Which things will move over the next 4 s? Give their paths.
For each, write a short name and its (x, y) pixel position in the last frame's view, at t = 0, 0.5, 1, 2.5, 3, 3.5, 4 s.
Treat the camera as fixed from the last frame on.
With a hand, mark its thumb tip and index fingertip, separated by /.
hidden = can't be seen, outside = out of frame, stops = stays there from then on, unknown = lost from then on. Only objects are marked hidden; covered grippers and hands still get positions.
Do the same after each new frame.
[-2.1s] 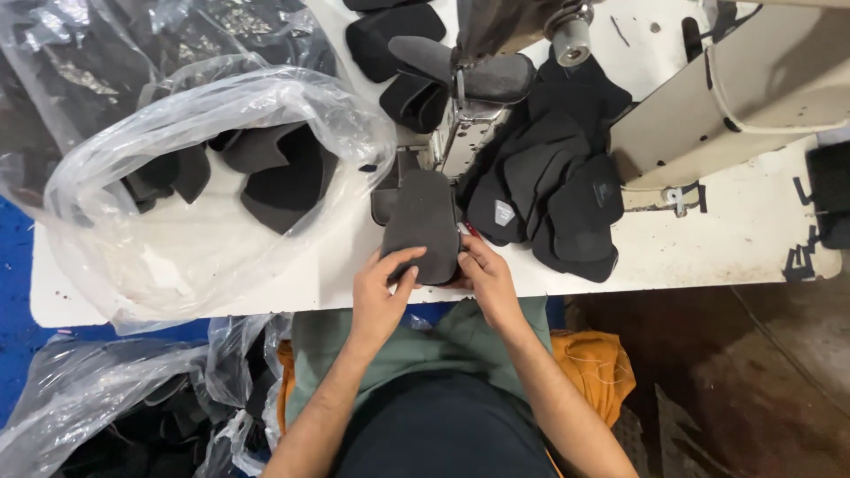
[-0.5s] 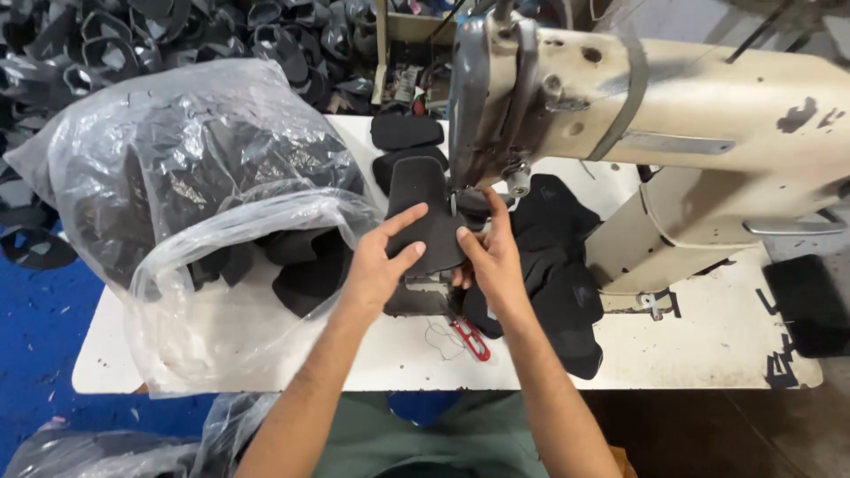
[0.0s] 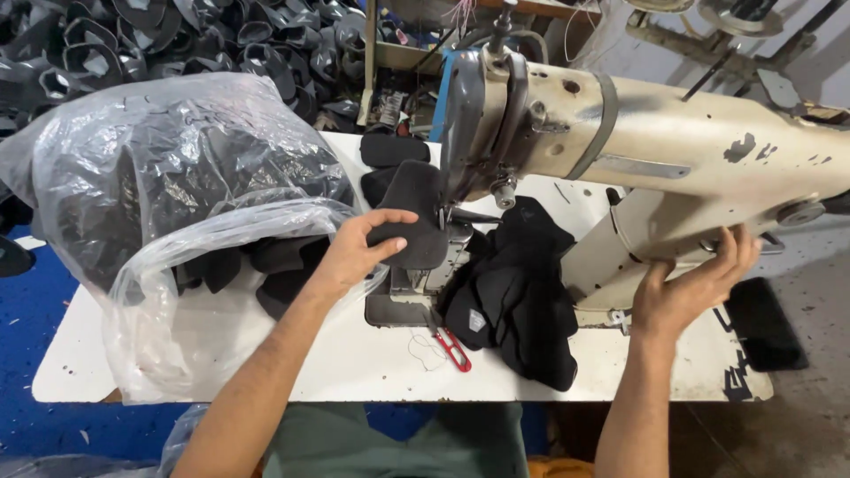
grey foam shoe tongue piece: (413, 216) (411, 210) (395, 198) (390, 229) (401, 249) (400, 240) (403, 212)
left hand: (403, 246)/(413, 220) (402, 241)/(411, 211) (402, 232)/(399, 202) (432, 271)/(403, 225) (454, 316)/(414, 255) (463, 307)/(428, 256) (427, 267)/(405, 227)
right hand: (668, 256)/(703, 232) (668, 267)/(719, 235) (673, 275)/(713, 236) (667, 264)/(707, 230) (662, 265)/(714, 234) (660, 262)/(720, 228) (649, 312)/(670, 271)

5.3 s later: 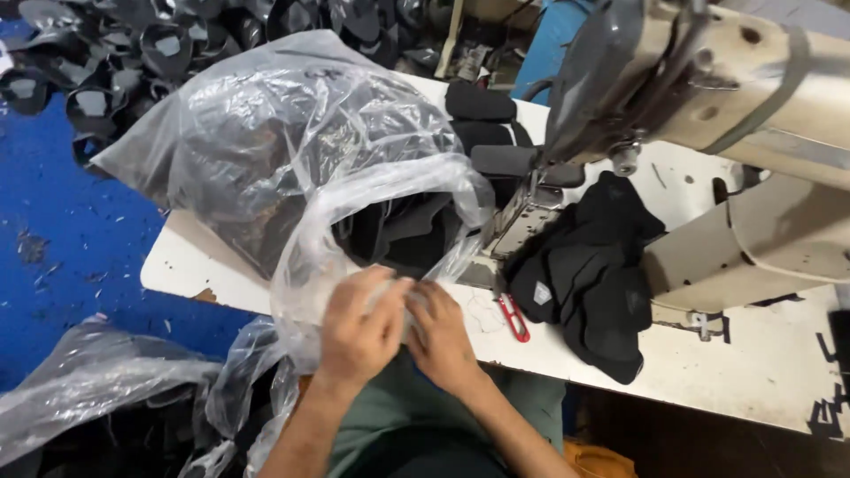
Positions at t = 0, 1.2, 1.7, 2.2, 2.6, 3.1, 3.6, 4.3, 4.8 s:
grey foam shoe tongue piece: hidden (468, 284) (444, 264) (443, 258) (449, 258) (461, 279) (462, 278) (487, 228) (497, 177)
black fabric shoe tongue piece: (618, 316) (618, 316) (611, 292) (657, 252) (485, 291) hidden hidden hidden hidden
clear plastic bag of foam pieces: (305, 179) (285, 173) stops
left hand: (384, 281)/(379, 263) (461, 302)/(444, 252) (436, 281)/(423, 259) (426, 271)/(415, 261) (437, 287)/(439, 272) (461, 309)/(460, 286) (462, 310)/(462, 286) (490, 270)/(498, 235) (487, 212)/(502, 176)
right hand: (414, 333)/(406, 295) (497, 286)/(488, 278) (626, 289)/(628, 245) (665, 282)/(676, 266) (497, 307)/(493, 296) (491, 308)/(482, 295) (484, 303)/(480, 295) (524, 251)/(525, 223) (571, 220)/(595, 178)

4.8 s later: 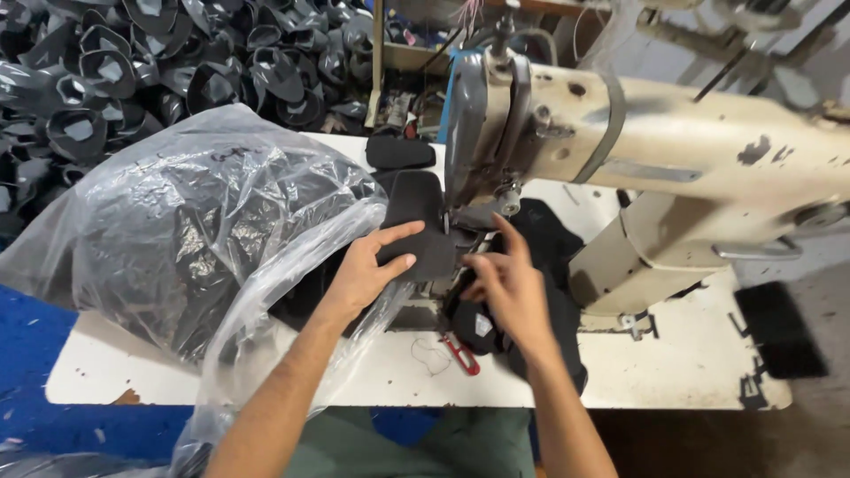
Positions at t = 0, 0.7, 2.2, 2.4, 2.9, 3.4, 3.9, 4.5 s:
grey foam shoe tongue piece: (418, 226) (418, 214) (396, 231) (394, 222) (399, 236) (406, 256) (408, 234) (412, 223)
left hand: (411, 261)/(419, 226) (414, 247)/(422, 217) (432, 257)/(422, 230) (429, 248)/(419, 221) (447, 297)/(412, 246) (481, 331)/(425, 265) (483, 340)/(448, 284) (389, 234)/(390, 221)
right hand: (486, 257)/(501, 216) (681, 261)/(740, 228) (686, 272)/(732, 228) (682, 273)/(729, 230) (668, 270)/(718, 243) (670, 275)/(723, 235) (661, 267)/(696, 253) (460, 380)/(447, 363)

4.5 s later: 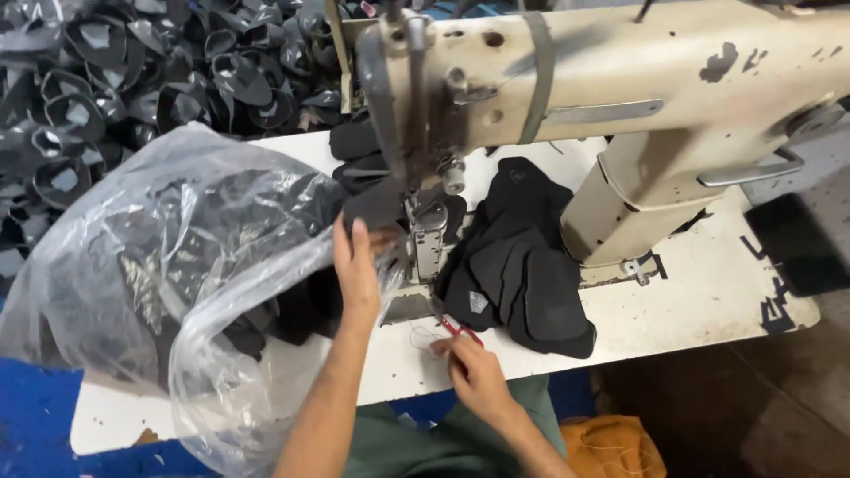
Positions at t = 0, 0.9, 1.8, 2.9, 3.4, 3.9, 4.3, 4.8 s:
grey foam shoe tongue piece: hidden hidden hidden (277, 311) (409, 324) (411, 324) (413, 324) (390, 272)
black fabric shoe tongue piece: (554, 295) (554, 295) (554, 295) (505, 300) hidden hidden hidden hidden
clear plastic bag of foam pieces: (186, 272) (192, 267) (188, 233) (179, 263) stops
left hand: (362, 223)/(363, 208) (335, 312)/(320, 278) (349, 272)/(331, 264) (246, 345)/(238, 321) (401, 356)/(393, 338) (407, 355)/(401, 336) (399, 355)/(390, 331) (395, 308)/(391, 271)
right hand: (457, 359)/(441, 345) (439, 365)/(427, 356) (443, 363)/(428, 354) (518, 329)/(521, 318) (446, 344)/(438, 331) (440, 344)/(437, 328) (441, 344)/(440, 326) (428, 284)/(425, 251)

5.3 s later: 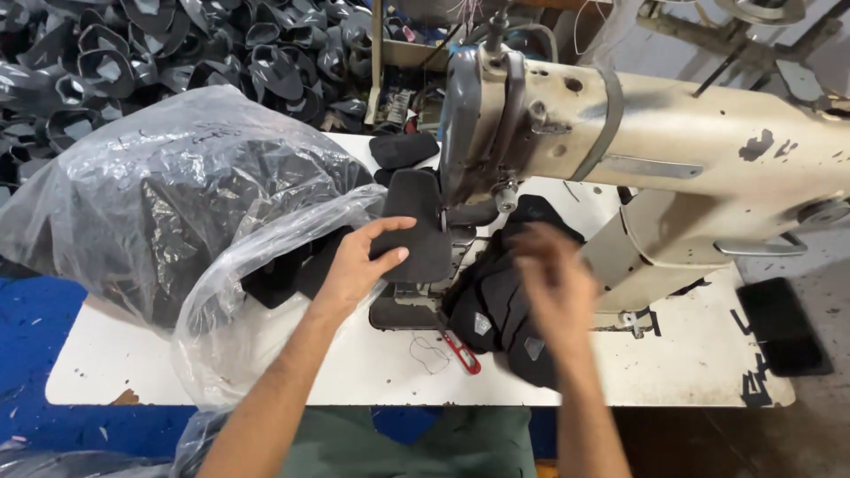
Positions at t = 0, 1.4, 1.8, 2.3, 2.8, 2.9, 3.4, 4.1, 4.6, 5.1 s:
grey foam shoe tongue piece: (413, 227) (393, 235) (387, 236) (386, 222) (388, 245) (393, 257) (407, 264) (418, 236) (417, 215) (417, 215)
black fabric shoe tongue piece with logo: (537, 357) (537, 357) (537, 357) (537, 357) (537, 357) (537, 357) (537, 357) (537, 357) (537, 357) (562, 365)
left hand: (404, 255)/(409, 222) (404, 267)/(401, 240) (418, 267)/(408, 233) (422, 251)/(407, 216) (443, 303)/(405, 246) (453, 320)/(408, 258) (483, 334)/(433, 269) (463, 301)/(424, 251) (400, 341)/(373, 304) (409, 361)/(403, 333)
right hand: (535, 258)/(547, 223) (659, 265)/(726, 244) (676, 272)/(736, 235) (676, 274)/(731, 232) (664, 266)/(710, 252) (663, 266)/(718, 248) (674, 274)/(730, 235) (666, 282)/(709, 249) (565, 334)/(572, 306) (528, 377)/(543, 346)

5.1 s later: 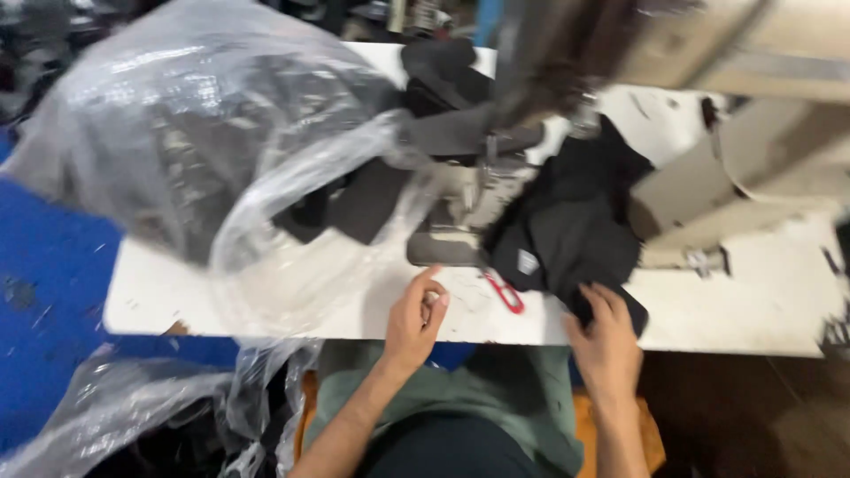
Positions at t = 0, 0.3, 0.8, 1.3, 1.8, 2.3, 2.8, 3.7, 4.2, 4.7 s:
grey foam shoe tongue piece: (368, 200) (368, 200) (367, 196) (364, 208) (438, 264) (438, 264) (444, 257) (446, 150) (448, 133) (425, 128)
black fabric shoe tongue piece with logo: (604, 303) (624, 310) (535, 294) (451, 282) hidden hidden hidden hidden hidden hidden
left hand: (441, 298)/(435, 268) (342, 237)/(325, 218) (363, 229)/(341, 210) (354, 237)/(336, 217) (432, 297)/(431, 274) (435, 299)/(437, 278) (435, 289)/(434, 262) (437, 189)/(449, 158) (438, 172)/(450, 138) (442, 180)/(434, 138)
right hand: (571, 318)/(591, 286) (645, 329)/(642, 313) (559, 328)/(578, 303) (477, 303)/(477, 282) (474, 293)/(467, 273) (468, 292)/(463, 273) (476, 283)/(473, 260) (762, 199)/(813, 160) (794, 206)/outside (788, 224)/outside

